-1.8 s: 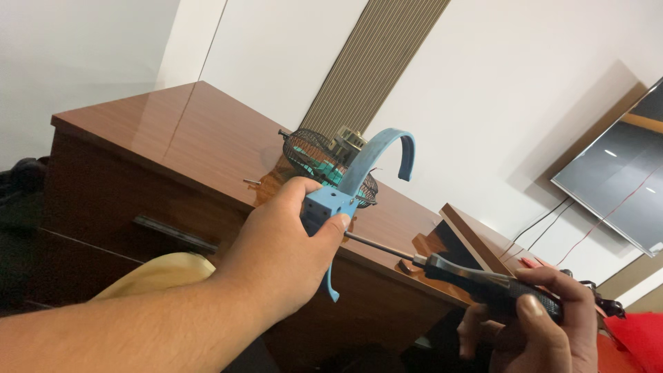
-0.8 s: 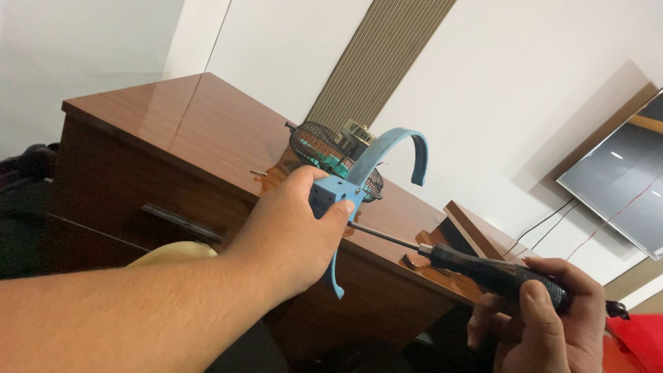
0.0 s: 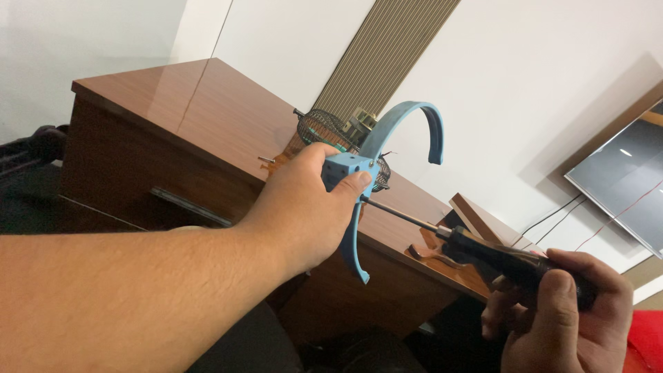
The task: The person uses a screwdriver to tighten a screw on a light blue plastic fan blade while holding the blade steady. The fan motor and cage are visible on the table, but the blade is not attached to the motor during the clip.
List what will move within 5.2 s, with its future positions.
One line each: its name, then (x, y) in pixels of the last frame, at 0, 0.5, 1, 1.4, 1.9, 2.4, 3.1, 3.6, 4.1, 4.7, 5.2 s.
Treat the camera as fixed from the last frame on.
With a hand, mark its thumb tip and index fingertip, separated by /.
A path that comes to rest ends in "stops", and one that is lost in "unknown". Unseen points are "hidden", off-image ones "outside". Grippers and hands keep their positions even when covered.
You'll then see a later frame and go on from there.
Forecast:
light blue curved plastic fan part: (355, 167) (350, 170) (359, 176) (364, 186) (352, 175) (359, 178) (352, 178) (348, 176) (344, 176) (346, 177) (335, 173)
black-handled screwdriver: (474, 249) (462, 257) (465, 251) (472, 257) (459, 250) (464, 250) (458, 254) (460, 252) (450, 252) (460, 258) (435, 257)
left hand: (368, 176)/(349, 179) (360, 184)/(345, 177) (366, 196)/(351, 189) (369, 205)/(357, 196) (360, 192)/(345, 186) (362, 194)/(348, 186) (353, 198)/(341, 197) (363, 188)/(342, 186) (352, 202)/(336, 184) (361, 194)/(339, 186) (340, 193)/(323, 178)
right hand: (560, 264)/(568, 254) (543, 278)/(537, 260) (562, 264)/(531, 254) (583, 277)/(571, 258) (557, 267)/(525, 253) (532, 278)/(551, 240) (539, 273)/(523, 255) (507, 294)/(546, 247) (537, 266)/(505, 261) (517, 302)/(533, 253) (493, 286)/(485, 258)

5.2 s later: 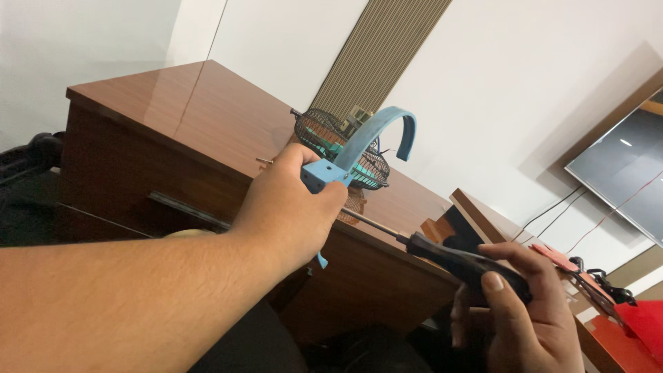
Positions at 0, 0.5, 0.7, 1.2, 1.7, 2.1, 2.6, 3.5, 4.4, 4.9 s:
light blue curved plastic fan part: (331, 172) (335, 170) (341, 173) (342, 175) (335, 191) (337, 180) (333, 178) (339, 187) (340, 176) (345, 174)
black-handled screwdriver: (435, 254) (437, 250) (449, 249) (452, 250) (455, 256) (458, 254) (444, 255) (453, 252) (446, 250) (447, 247)
left hand: (337, 192)/(321, 178) (344, 188)/(329, 177) (350, 198)/(335, 184) (356, 203)/(334, 177) (356, 210)/(324, 197) (363, 201)/(330, 183) (351, 206)/(325, 183) (359, 212)/(332, 187) (355, 209)/(328, 181) (360, 206)/(335, 172)
right hand: (494, 281)/(486, 253) (514, 264)/(489, 250) (518, 278)/(530, 244) (532, 270)/(516, 251) (510, 288)/(526, 244) (521, 274)/(542, 250) (505, 269)/(496, 256) (509, 277)/(519, 239) (521, 250)/(486, 250) (526, 253)/(488, 254)

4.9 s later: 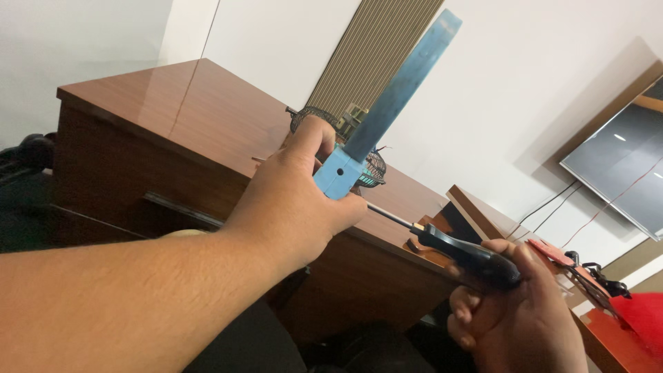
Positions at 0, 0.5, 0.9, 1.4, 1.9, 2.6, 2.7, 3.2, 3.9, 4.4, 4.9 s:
light blue curved plastic fan part: (341, 171) (354, 187) (347, 174) (353, 185) (347, 175) (334, 164) (335, 164) (337, 168) (328, 162) stops
black-handled screwdriver: (443, 243) (448, 244) (443, 246) (452, 245) (478, 247) (460, 248) (458, 247) (456, 243) (444, 241) (452, 242) (441, 248)
left hand: (356, 203)/(331, 169) (373, 217)/(352, 188) (358, 200)/(339, 174) (366, 214)/(349, 180) (356, 204)/(333, 175) (357, 177)/(322, 131) (349, 186)/(333, 157) (351, 191)/(330, 171) (345, 175)/(320, 152) (356, 177)/(321, 151) (358, 175)/(324, 150)
right hand: (521, 248)/(484, 249) (515, 253)/(498, 256) (508, 246)/(479, 255) (535, 238)/(491, 244) (532, 284)/(578, 240) (518, 278)/(543, 242) (515, 278)/(537, 244) (518, 284)/(532, 240) (513, 278)/(512, 241) (514, 277)/(529, 240) (511, 267)/(495, 249)

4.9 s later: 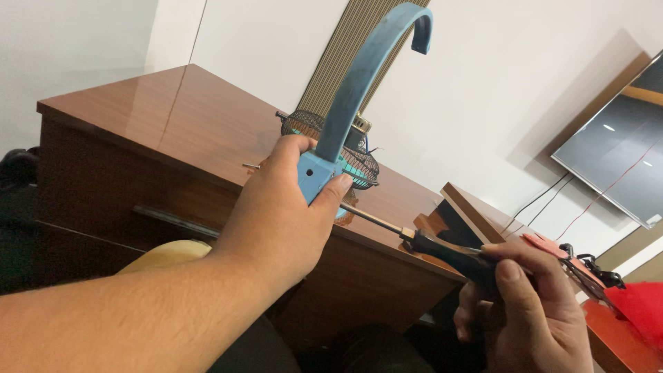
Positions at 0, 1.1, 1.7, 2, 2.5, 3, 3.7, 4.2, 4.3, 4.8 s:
light blue curved plastic fan part: (318, 172) (314, 173) (321, 178) (317, 175) (325, 180) (318, 170) (318, 167) (330, 179) (329, 179) (320, 172)
black-handled screwdriver: (435, 250) (431, 246) (449, 249) (437, 253) (449, 255) (438, 244) (439, 245) (455, 255) (456, 255) (436, 250)
left hand: (347, 181)/(312, 156) (338, 182)/(312, 168) (351, 185)/(315, 159) (343, 189)/(307, 165) (354, 189)/(319, 163) (346, 180)/(312, 155) (340, 181)/(314, 152) (345, 203)/(322, 160) (351, 195)/(324, 154) (337, 192)/(312, 156)
right hand: (506, 267)/(489, 248) (520, 275)/(499, 249) (512, 286)/(531, 237) (528, 268)/(480, 261) (519, 287)/(526, 248) (521, 262)/(497, 248) (499, 272)/(496, 242) (527, 291)/(539, 250) (525, 294)/(528, 250) (525, 275)/(512, 252)

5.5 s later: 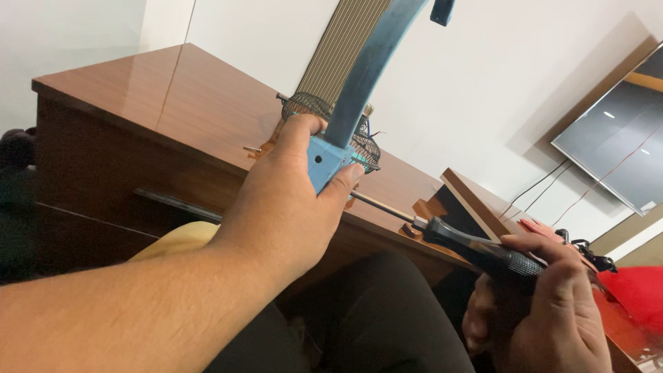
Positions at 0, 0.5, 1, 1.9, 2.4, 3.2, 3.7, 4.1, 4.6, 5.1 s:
black-handled screwdriver: (448, 237) (452, 237) (470, 243) (448, 238) (464, 242) (441, 240) (457, 243) (454, 246) (467, 251) (464, 243)
left hand: (361, 164)/(323, 125) (354, 172)/(322, 140) (359, 176)/(322, 141) (351, 175)/(318, 142) (357, 179)/(322, 142) (353, 169)/(323, 138) (351, 176)/(321, 142) (358, 180)/(327, 141) stops
right hand: (541, 259)/(523, 230) (526, 271)/(519, 235) (529, 285)/(565, 242) (518, 270)/(518, 235) (519, 293)/(549, 238) (545, 260)/(507, 240) (512, 292)/(531, 247) (545, 262)/(521, 252) (521, 290)/(551, 254) (526, 287)/(547, 236)

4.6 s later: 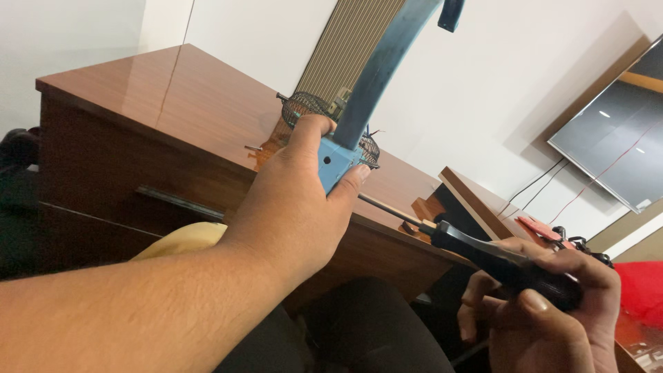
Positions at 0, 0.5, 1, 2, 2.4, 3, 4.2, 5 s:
black-handled screwdriver: (467, 248) (463, 241) (452, 239) (460, 243) (466, 241) (458, 242) (464, 243) (441, 242)
right hand: (519, 285)/(548, 250) (525, 283)/(545, 233) (523, 278)/(532, 239) (517, 291)/(533, 237) (527, 286)/(552, 245) (512, 283)/(532, 244) (512, 291)/(536, 247) (531, 260)/(488, 240)

